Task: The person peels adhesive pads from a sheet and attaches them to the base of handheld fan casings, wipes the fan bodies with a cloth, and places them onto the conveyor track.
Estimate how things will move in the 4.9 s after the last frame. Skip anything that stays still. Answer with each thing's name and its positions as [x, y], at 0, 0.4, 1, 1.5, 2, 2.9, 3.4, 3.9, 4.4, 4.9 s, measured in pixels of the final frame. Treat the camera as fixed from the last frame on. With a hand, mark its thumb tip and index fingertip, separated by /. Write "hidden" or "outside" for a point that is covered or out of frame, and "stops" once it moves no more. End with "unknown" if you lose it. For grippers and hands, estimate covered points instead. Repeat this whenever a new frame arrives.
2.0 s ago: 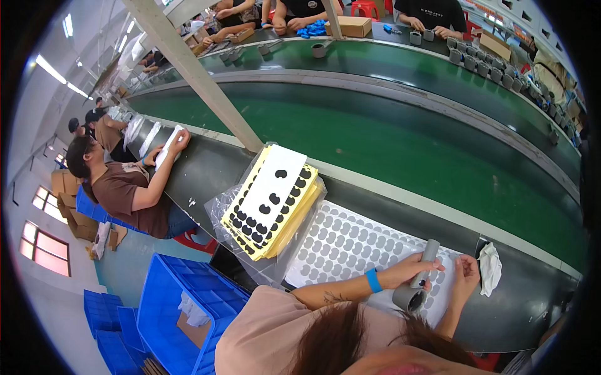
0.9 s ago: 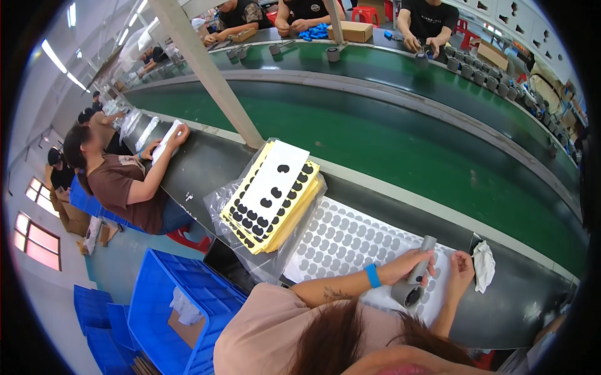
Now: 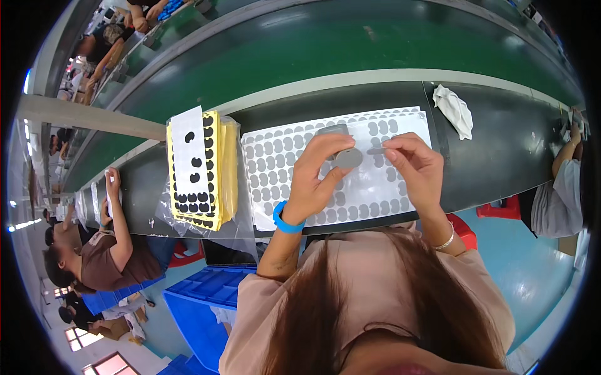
gray adhesive pad: [376, 151] [372, 158] [364, 163] [355, 170] [358, 175] [360, 178] [360, 180] [361, 179] [360, 176] [366, 179]
left hand: [348, 166]/[350, 145] [345, 171]/[338, 144] [344, 175]/[340, 150] [346, 181]/[346, 151] [355, 193]/[353, 156] [353, 190]/[355, 159] [352, 190]/[356, 161] [353, 189]/[356, 161] [353, 187]/[357, 159] [357, 190]/[362, 163]
right hand: [387, 153]/[385, 142] [382, 162]/[381, 144] [376, 169]/[379, 156] [365, 172]/[370, 145] [373, 175]/[373, 165] [374, 177]/[375, 171] [373, 178]/[374, 173] [373, 178]/[376, 174] [372, 176]/[374, 171] [376, 178]/[379, 174]

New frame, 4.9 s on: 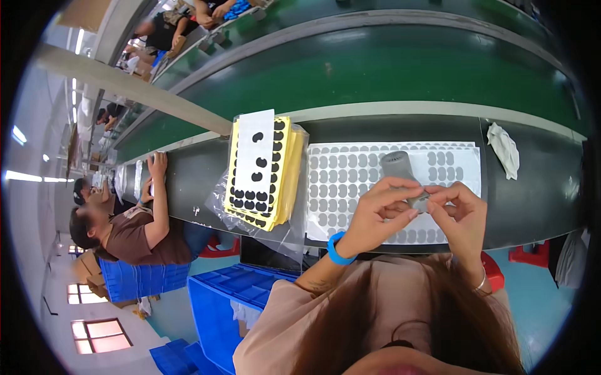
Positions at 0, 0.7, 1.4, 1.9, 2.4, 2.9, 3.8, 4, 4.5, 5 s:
gray handheld fan: [402, 174] [391, 180] [407, 176] [411, 176] [410, 175] [409, 174] [390, 171] [389, 165] [397, 166] [418, 164]
gray adhesive pad: [422, 204] [419, 206] [417, 200] [422, 201] [424, 202] [422, 202] [391, 188] [389, 184] [401, 187] [389, 188]
right hand: [430, 205]/[433, 201] [426, 206]/[427, 201] [427, 201]/[434, 181] [431, 200]/[443, 179] [432, 201]/[445, 181] [433, 201]/[447, 180] [398, 188]/[392, 170] [400, 185]/[392, 168] [405, 187]/[396, 168] [395, 189]/[388, 171]

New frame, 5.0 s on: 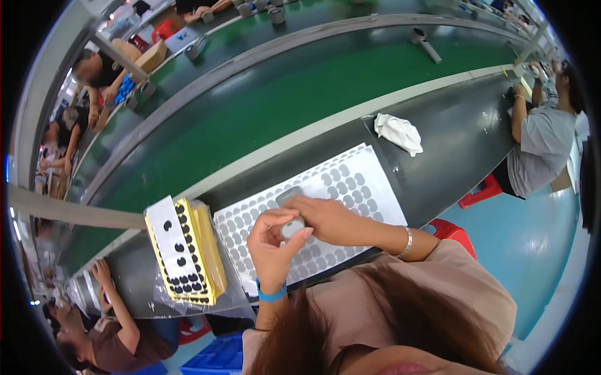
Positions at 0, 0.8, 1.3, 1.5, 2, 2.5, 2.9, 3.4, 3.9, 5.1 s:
gray handheld fan: [292, 211] [292, 63] [218, 105] [213, 114] [212, 122] stops
gray handheld fan: [424, 43] [424, 43] [424, 43] [424, 43] [424, 43] [398, 46] [332, 78] [287, 239] [326, 215] [294, 224]
left hand: [306, 229]/[292, 216] [264, 229]/[268, 216] [277, 219]/[283, 206] [276, 225]/[281, 212] [273, 230]/[278, 219] [295, 223]/[300, 212] [298, 214]/[296, 200] [302, 210]/[298, 200] [332, 184]/[340, 183] [316, 213]/[312, 191]
right hand: [303, 224]/[288, 212] [324, 81]/[308, 72] [269, 106]/[260, 103] [263, 109]/[251, 104] [356, 73]/[354, 62] [405, 62]/[415, 60] [372, 78]/[373, 69] [333, 160]/[331, 158] [364, 172]/[363, 167] [362, 162]/[363, 154]

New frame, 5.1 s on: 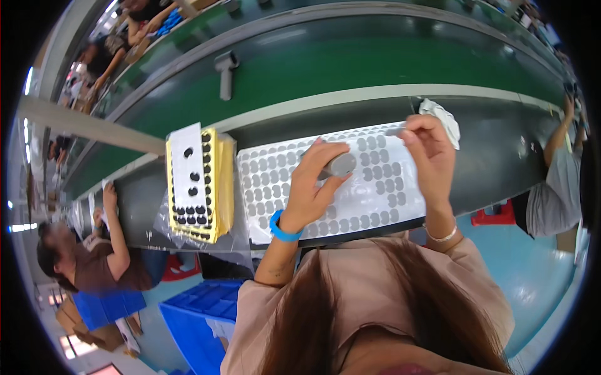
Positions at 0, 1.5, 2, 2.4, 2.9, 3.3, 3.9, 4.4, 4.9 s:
gray handheld fan: [334, 164] [293, 169] [345, 162] [314, 205] [317, 185] [306, 203] [212, 221] [160, 253] [234, 196]
gray adhesive pad: [394, 132] [385, 114] [372, 100] [370, 118] [363, 121] [356, 124] [333, 117] [301, 149] [318, 164]
left hand: [342, 175]/[345, 152] [301, 203]/[286, 183] [358, 221]/[362, 219] [325, 189]/[302, 174] [303, 192]/[288, 172] [352, 205]/[350, 190] [341, 186]/[349, 169] [327, 182]/[317, 158] [311, 194]/[295, 167]
right hand: [401, 136]/[404, 128] [393, 118]/[395, 114] [385, 114]/[383, 104] [382, 124]/[382, 118] [373, 127]/[373, 121] [366, 137]/[367, 124] [340, 138]/[345, 119] [310, 153]/[312, 141] [330, 167]/[333, 158]

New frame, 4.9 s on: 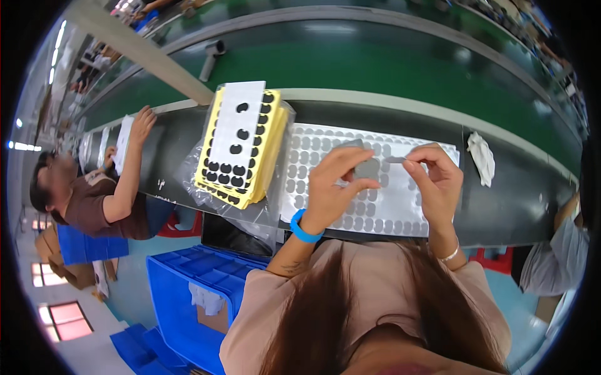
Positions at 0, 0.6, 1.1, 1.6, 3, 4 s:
gray handheld fan: [359, 159] [362, 161] [365, 163] [366, 163] stops
gray adhesive pad: [395, 159] [394, 173] [390, 185] [389, 183] [387, 193] [388, 193]
left hand: [375, 186]/[371, 154] [369, 192]/[371, 160] [373, 196]/[375, 165] [374, 198]/[378, 168] [377, 203]/[386, 176] [379, 202]/[388, 180]
right hand: [405, 165]/[411, 158] [402, 179]/[407, 171] [401, 189]/[404, 181] [400, 189]/[405, 177] [398, 194]/[413, 169] [400, 193]/[414, 173]

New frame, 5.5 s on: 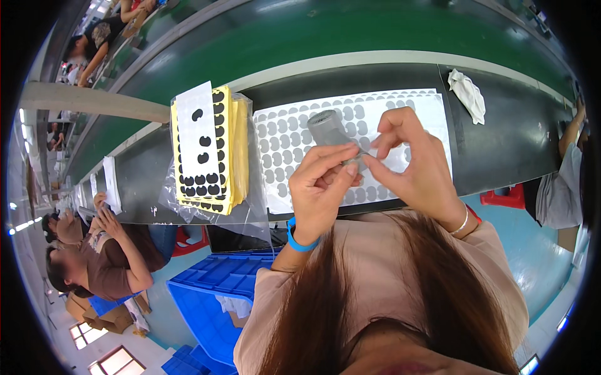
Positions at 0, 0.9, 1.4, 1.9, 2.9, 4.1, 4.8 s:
gray handheld fan: [334, 137] [321, 132] [326, 132] [330, 135] [343, 78] [344, 64] [367, 64]
gray adhesive pad: [358, 161] [342, 150] [334, 145] [337, 147] hidden hidden hidden
white cloth: [467, 96] [467, 96] [467, 96] [467, 96] [467, 96] [467, 96] [452, 62]
left hand: [350, 166]/[352, 148] [329, 148]/[324, 144] [297, 144]/[329, 128] [327, 149]/[335, 128] [349, 111]/[325, 87] [350, 73]/[354, 70] [381, 91]/[381, 71]
right hand: [377, 155]/[386, 129] [338, 154]/[322, 136] [346, 146]/[331, 128] [349, 148]/[334, 127] [355, 112]/[338, 94] [355, 81]/[352, 65] [455, 70]/[459, 60]

